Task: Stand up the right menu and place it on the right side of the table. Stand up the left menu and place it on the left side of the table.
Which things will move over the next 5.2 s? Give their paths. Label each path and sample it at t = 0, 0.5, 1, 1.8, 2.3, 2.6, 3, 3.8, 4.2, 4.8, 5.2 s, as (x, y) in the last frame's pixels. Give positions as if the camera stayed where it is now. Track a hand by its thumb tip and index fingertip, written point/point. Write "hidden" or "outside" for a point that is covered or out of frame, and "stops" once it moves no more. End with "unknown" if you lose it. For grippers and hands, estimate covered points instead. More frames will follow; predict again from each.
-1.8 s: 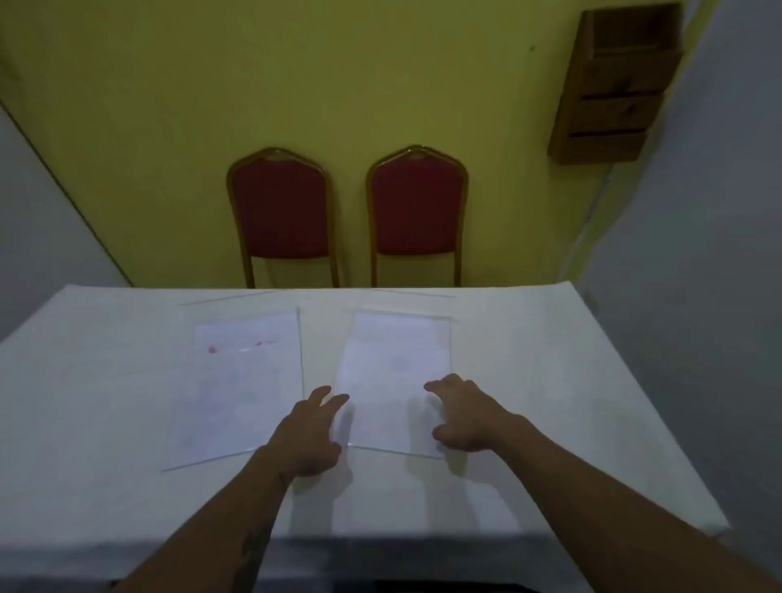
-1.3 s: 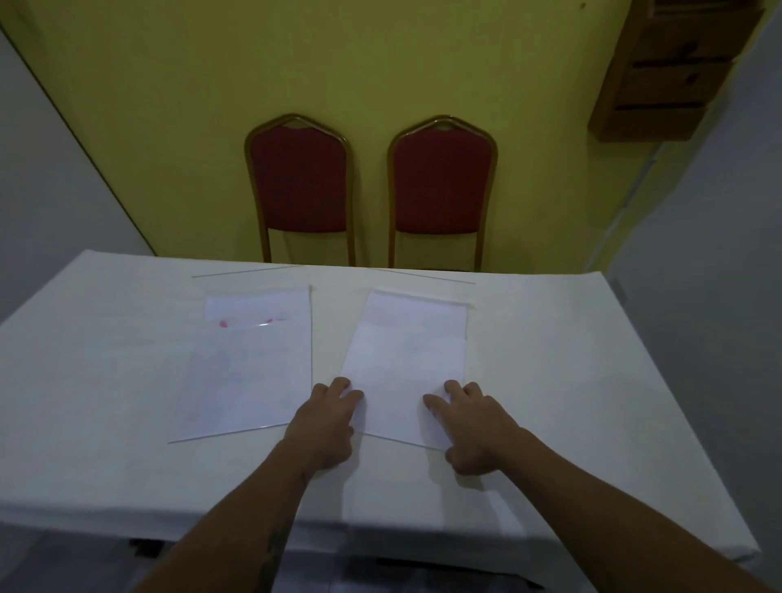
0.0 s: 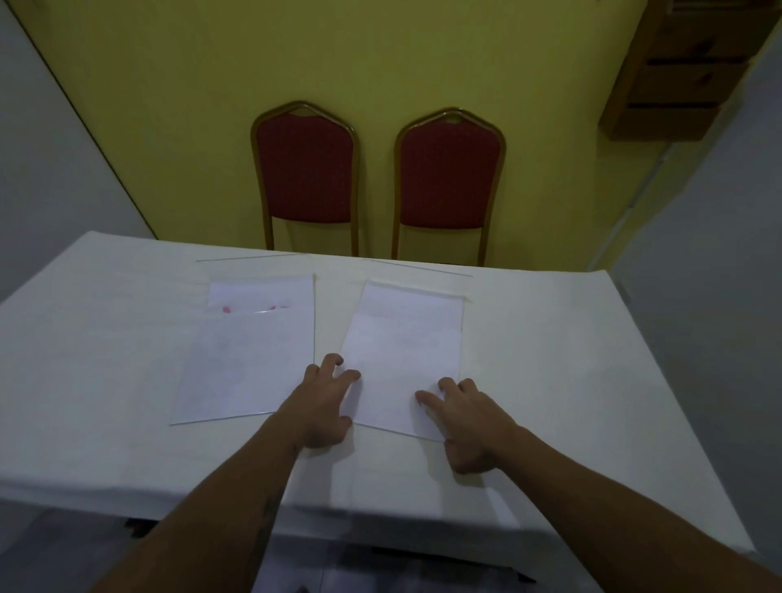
Thai food menu in clear acrylic stand: (404, 356) (404, 348) (413, 314) (414, 257) (419, 266) (425, 267) stops
Chinese food menu in clear acrylic stand: (253, 344) (253, 344) (253, 344) (253, 344) (253, 344) (253, 344) (253, 344) (253, 344) (253, 344) (253, 332) (245, 306)
left hand: (357, 418)/(359, 371) (354, 404)/(356, 375) (350, 334)/(349, 322) (351, 202)/(351, 187) (367, 208)/(367, 190) (375, 201)/(371, 190) (356, 208)/(356, 185) (221, 388)/(202, 356) (211, 405)/(202, 372) (152, 377)/(168, 352) (153, 336)/(156, 322)
right hand: (447, 451)/(421, 390) (447, 439)/(427, 384) (464, 359)/(454, 338) (496, 204)/(496, 207) (496, 220)/(508, 203) (503, 225)/(505, 207) (526, 205)/(530, 185) (301, 360)/(305, 331) (288, 392)/(302, 364) (314, 364)/(306, 341) (302, 337)/(292, 307)

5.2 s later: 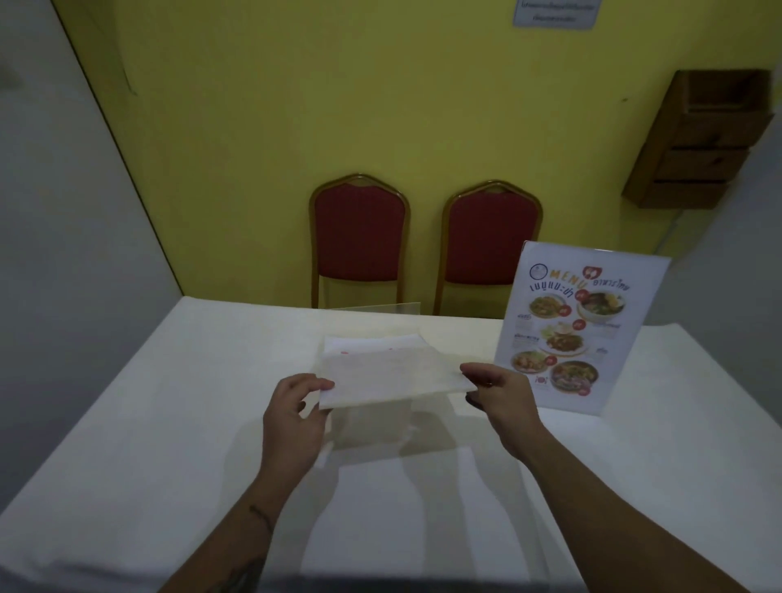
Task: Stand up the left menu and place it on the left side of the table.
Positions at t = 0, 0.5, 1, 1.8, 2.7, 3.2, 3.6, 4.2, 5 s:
Chinese food menu in clear acrylic stand: (386, 369) (383, 349) (384, 356) (378, 331) (369, 323) (356, 304) (256, 273) (190, 264) (183, 257)
left hand: (327, 404)/(335, 390) (320, 330)/(320, 326) (330, 290)/(326, 296) (319, 299)/(312, 284) (309, 315)/(301, 299) (288, 312)/(283, 303) (188, 287)/(176, 277) (130, 282)/(120, 274) (130, 275)/(116, 264)
right hand: (473, 399)/(462, 370) (455, 327)/(453, 324) (456, 289)/(450, 289) (441, 297)/(448, 281) (433, 301)/(440, 284) (401, 279)/(402, 262) (309, 246)/(307, 234) (246, 238)/(241, 225) (240, 235)/(243, 224)

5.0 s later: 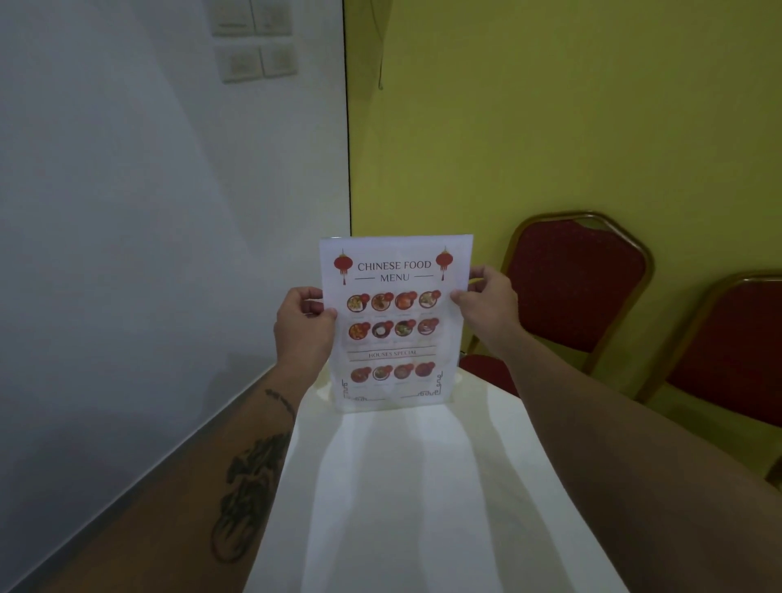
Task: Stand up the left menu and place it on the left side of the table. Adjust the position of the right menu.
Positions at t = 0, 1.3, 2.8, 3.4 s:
Chinese food menu in clear acrylic stand: (395, 324) (552, 500) hidden hidden
left hand: (330, 310)/(322, 294) outside outside outside
right hand: (456, 293)/(462, 276) outside outside unknown

